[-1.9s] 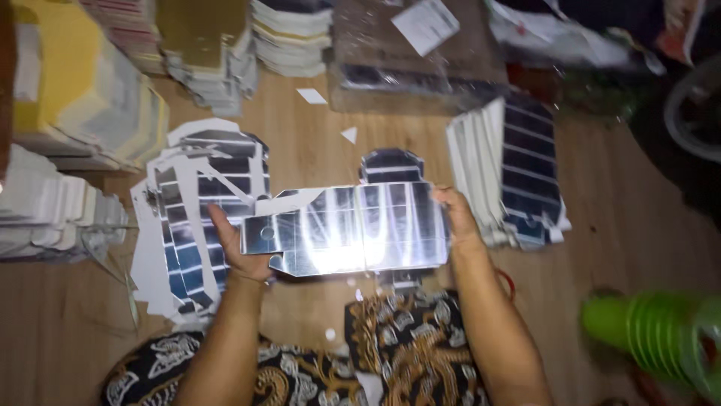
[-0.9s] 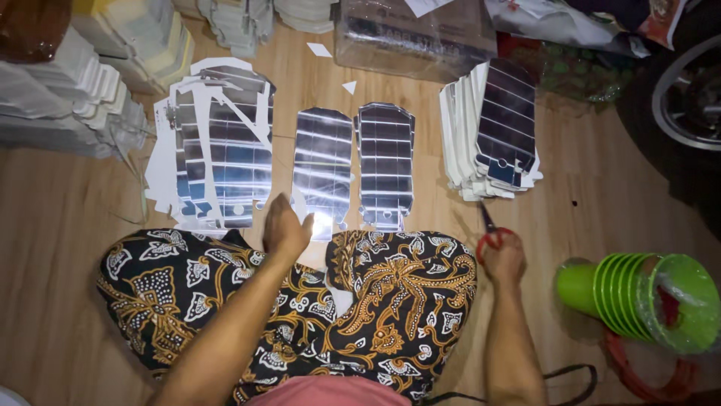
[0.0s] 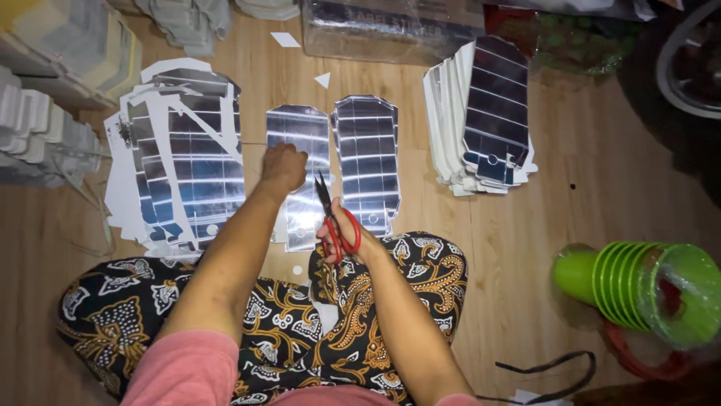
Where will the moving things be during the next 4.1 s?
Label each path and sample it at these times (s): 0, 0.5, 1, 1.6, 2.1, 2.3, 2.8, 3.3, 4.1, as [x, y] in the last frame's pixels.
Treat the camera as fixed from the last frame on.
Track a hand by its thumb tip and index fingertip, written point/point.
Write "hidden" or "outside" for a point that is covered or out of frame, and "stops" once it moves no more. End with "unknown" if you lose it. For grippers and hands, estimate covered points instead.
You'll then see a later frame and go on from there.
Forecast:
red-handled scissors: [333, 221] [332, 207] [426, 195] [416, 205] stops
stack of silver die-cut sheets: [301, 176] [301, 176] [301, 176] [301, 176] [294, 182] [296, 175] [285, 177] [266, 181] [266, 181]
silver die-cut sheet: hidden hidden hidden hidden hidden hidden hidden [290, 156] [297, 125]
left hand: [298, 170]/[299, 166] [299, 171]/[301, 168] [262, 182]/[264, 178] [255, 207]/[251, 205] [267, 204]/[268, 207] [266, 221]/[262, 220] [264, 198]/[247, 192] [272, 200]/[263, 189] [271, 184]/[280, 185]
right hand: [338, 199]/[323, 235] [336, 190]/[324, 223] [416, 196]/[425, 195] [321, 211]/[333, 205] [315, 197]/[315, 191] [325, 187]/[319, 181] [310, 196]/[324, 178] [300, 211]/[325, 178] [326, 182]/[329, 173]

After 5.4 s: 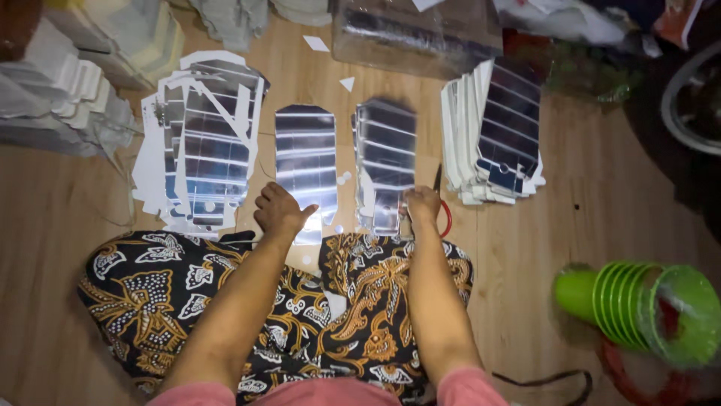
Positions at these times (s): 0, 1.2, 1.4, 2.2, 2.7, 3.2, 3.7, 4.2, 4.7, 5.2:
silver die-cut sheet: hidden hidden [306, 172] [304, 160] [323, 173] [329, 164] [345, 167] [383, 172] hidden hidden
silver die-cut sheet: hidden hidden hidden hidden hidden hidden [322, 163] [316, 157] [383, 172] [385, 168]
left hand: [317, 208]/[267, 185] [302, 199]/[272, 183] [295, 183]/[279, 179] [295, 183]/[275, 170] [330, 201]/[331, 184] [331, 204]/[311, 174] [326, 199]/[318, 169] [326, 199]/[318, 170] [307, 200]/[260, 177] [296, 183]/[294, 178]
right hand: [406, 187]/[409, 186] [382, 178]/[402, 170] [346, 190]/[361, 171] [335, 191]/[341, 170] [322, 219]/[320, 185] [332, 206]/[325, 182] [357, 182]/[352, 174] [390, 168]/[393, 168] [389, 175]/[407, 166] [341, 189]/[362, 170]

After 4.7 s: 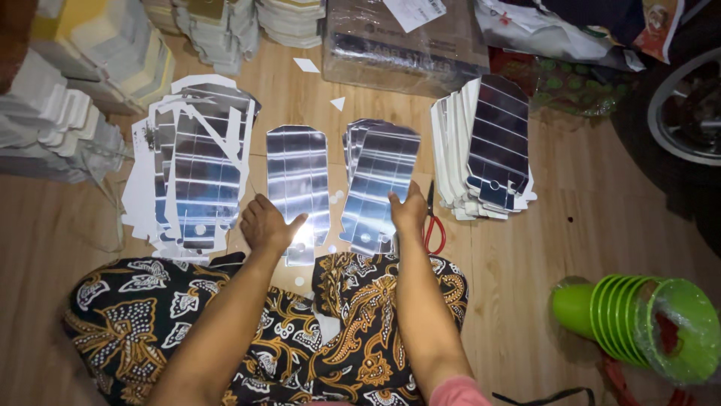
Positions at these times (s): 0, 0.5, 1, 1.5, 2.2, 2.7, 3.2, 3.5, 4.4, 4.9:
silver die-cut sheet: hidden [322, 184] [372, 187] [377, 179] hidden hidden hidden hidden hidden hidden
silver die-cut sheet: hidden hidden hidden [311, 167] [318, 178] [376, 186] [384, 173] hidden hidden hidden
silver die-cut sheet: hidden hidden hidden hidden hidden hidden [337, 169] [372, 183] [374, 183] hidden
left hand: [305, 218]/[259, 197] [293, 201]/[292, 196] [307, 221]/[265, 199] [290, 194]/[289, 196] [294, 195]/[294, 195] [300, 214]/[271, 195] [302, 204]/[286, 207] [303, 214]/[262, 197] [294, 209]/[274, 195] [302, 209]/[271, 199]
right hand: [386, 192]/[404, 183] [338, 207]/[359, 187] [383, 202]/[405, 194] [342, 204]/[348, 189] [337, 206]/[349, 191] [386, 194]/[404, 185] [359, 194]/[364, 184] [385, 199]/[408, 189] [373, 192]/[390, 179] [377, 192]/[382, 181]

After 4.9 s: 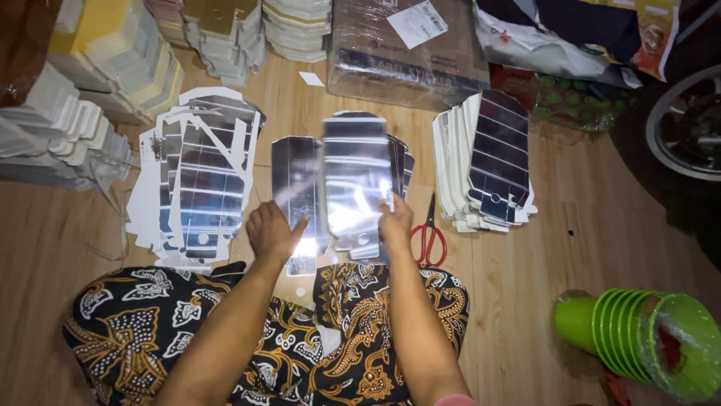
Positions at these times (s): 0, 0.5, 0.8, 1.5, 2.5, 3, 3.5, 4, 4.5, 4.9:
silver die-cut sheet: [357, 184] [374, 190] [374, 190] [374, 190] hidden hidden hidden hidden hidden hidden
silver die-cut sheet: hidden [314, 204] [319, 196] [332, 196] [368, 191] [374, 206] [378, 201] [378, 194] stops
left hand: [304, 220]/[274, 210] [291, 208]/[289, 209] [295, 214]/[288, 204] [328, 234]/[325, 200] [345, 240]/[318, 201] [365, 189]/[340, 176] [371, 210]/[343, 202] [323, 228]/[286, 206] [309, 227]/[282, 211] [300, 226]/[270, 210]
right hand: [378, 203]/[383, 193] [348, 211]/[360, 198] [345, 211]/[339, 198] [344, 213]/[336, 209] [374, 201]/[388, 189] [387, 202]/[409, 191] [387, 202]/[402, 213] [382, 205]/[404, 205] [359, 216]/[377, 208] [313, 239]/[334, 218]

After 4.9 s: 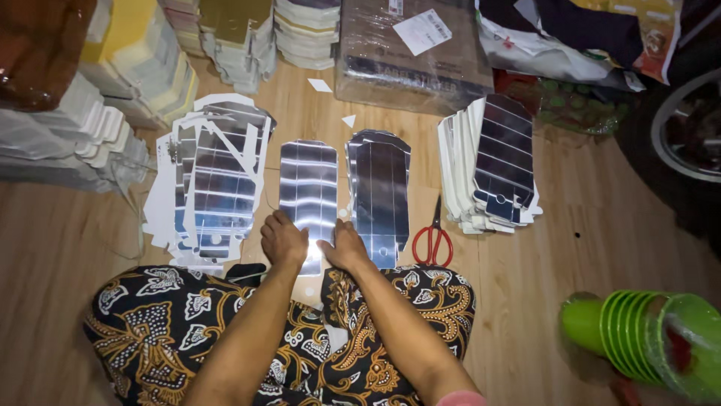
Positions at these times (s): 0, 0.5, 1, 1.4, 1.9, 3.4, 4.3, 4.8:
silver die-cut sheet: hidden [330, 178] [377, 201] [388, 190] hidden hidden hidden hidden
silver die-cut sheet: hidden hidden hidden [343, 188] [378, 198] [382, 194] hidden hidden
silver die-cut sheet: hidden hidden hidden hidden hidden [317, 197] [334, 202] [362, 180]
silver die-cut sheet: hidden hidden hidden hidden hidden hidden [315, 202] [299, 202]
left hand: [307, 230]/[277, 214] [301, 204]/[300, 206] [306, 220]/[281, 209] [305, 206]/[300, 203] [316, 226]/[283, 206] [295, 207]/[289, 203] [331, 239]/[319, 213] [304, 226]/[294, 189]
right hand: [319, 243]/[339, 222] [357, 211]/[360, 207] [384, 207]/[402, 198] [366, 207]/[371, 196] [381, 203]/[398, 193] [343, 216]/[346, 207] [332, 223]/[347, 198] [381, 199]/[377, 200]

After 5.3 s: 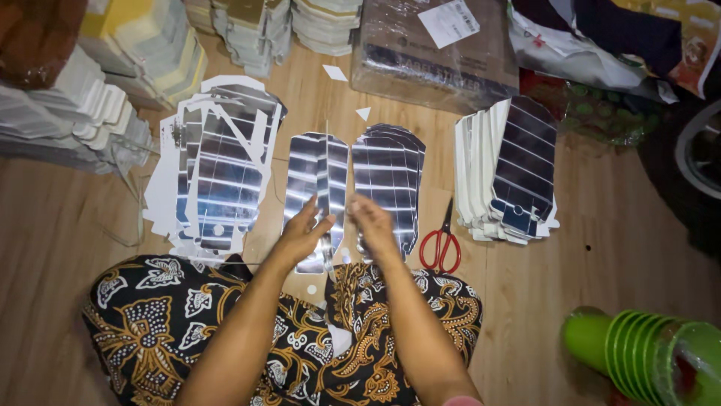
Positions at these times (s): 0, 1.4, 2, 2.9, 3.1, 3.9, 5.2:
silver die-cut sheet: hidden hidden hidden [341, 204] [373, 198] hidden hidden
silver die-cut sheet: [326, 197] [336, 200] [332, 200] [333, 202] [332, 199] [380, 202] [392, 192]
left hand: [332, 219]/[315, 192] [340, 225]/[334, 201] [339, 224]/[334, 202] [338, 224]/[334, 203] [334, 221]/[328, 202] [320, 225]/[276, 204] [298, 201]/[297, 203]
right hand: [356, 206]/[354, 199] [411, 199]/[419, 193] [349, 210]/[341, 205] [352, 209]/[346, 206] [399, 202]/[396, 198] [394, 208]/[411, 199] [363, 204]/[364, 194]

